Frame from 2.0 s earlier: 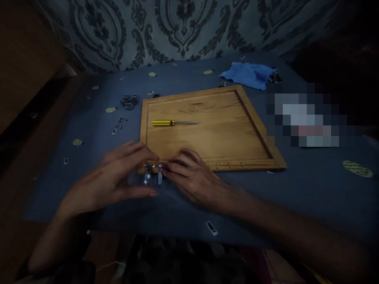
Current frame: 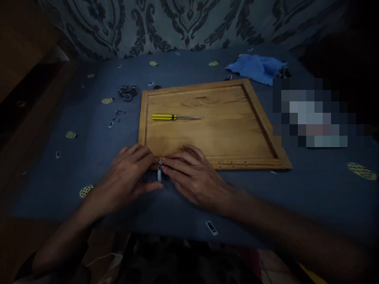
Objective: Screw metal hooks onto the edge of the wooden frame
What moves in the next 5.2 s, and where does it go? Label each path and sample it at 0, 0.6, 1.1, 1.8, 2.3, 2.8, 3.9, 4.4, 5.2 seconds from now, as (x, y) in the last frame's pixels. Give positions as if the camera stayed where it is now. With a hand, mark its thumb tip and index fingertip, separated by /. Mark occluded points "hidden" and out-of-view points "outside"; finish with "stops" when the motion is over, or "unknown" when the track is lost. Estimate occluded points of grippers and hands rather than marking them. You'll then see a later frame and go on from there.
yellow-handled screwdriver: (174, 118) (174, 118) (174, 118) (158, 99) (135, 118) (158, 135) (161, 140) (160, 143) (159, 143)
left hand: (165, 185)/(159, 165) (165, 186)/(158, 167) (147, 117)/(148, 108) (148, 89)/(144, 89) (155, 89)/(143, 80) (174, 121)/(165, 111) (176, 131)/(175, 116) (174, 133)/(177, 123) (172, 134)/(173, 117)

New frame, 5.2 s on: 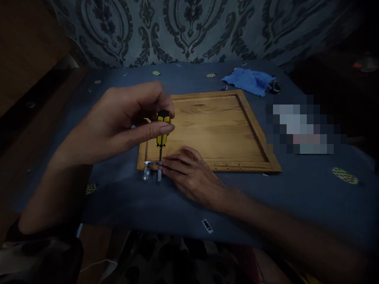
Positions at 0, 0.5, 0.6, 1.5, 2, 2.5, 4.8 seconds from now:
yellow-handled screwdriver: (162, 139) (162, 140) (162, 140) (160, 141) (158, 142) (154, 140) (152, 143)
left hand: (173, 133)/(173, 119) (172, 130)/(174, 120) (173, 131)/(175, 120) (162, 127)/(178, 126) (159, 133)/(170, 124) (155, 132)/(166, 122) (157, 136)/(156, 127)

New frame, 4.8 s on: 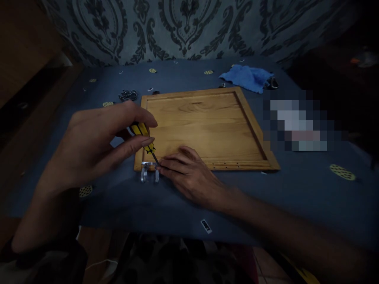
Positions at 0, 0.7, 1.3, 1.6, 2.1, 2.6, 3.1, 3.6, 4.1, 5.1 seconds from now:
yellow-handled screwdriver: (147, 144) (145, 147) (144, 146) (119, 114) (84, 160) (91, 159) (93, 158) (94, 160) hidden hidden
left hand: (153, 138)/(152, 127) (150, 152)/(154, 139) (146, 144)/(152, 133) (135, 121)/(147, 114) (159, 165)/(159, 165) (158, 168)/(158, 169) (151, 164)/(158, 168) (144, 164)/(158, 169) (160, 166)/(155, 171) (158, 164)/(159, 166)

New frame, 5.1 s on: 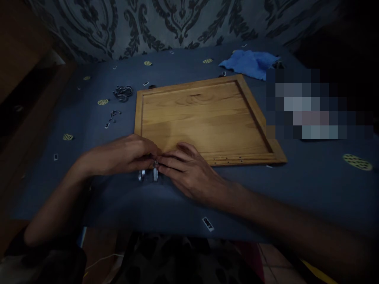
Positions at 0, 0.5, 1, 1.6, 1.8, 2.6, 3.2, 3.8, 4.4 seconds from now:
left hand: (155, 162)/(157, 163) (157, 162)/(153, 166) (158, 162)/(149, 168) (158, 162)/(151, 168) (157, 162)/(149, 169) (155, 160)/(157, 162) (156, 161)/(154, 167) (155, 160)/(156, 164) (156, 161)/(156, 165)

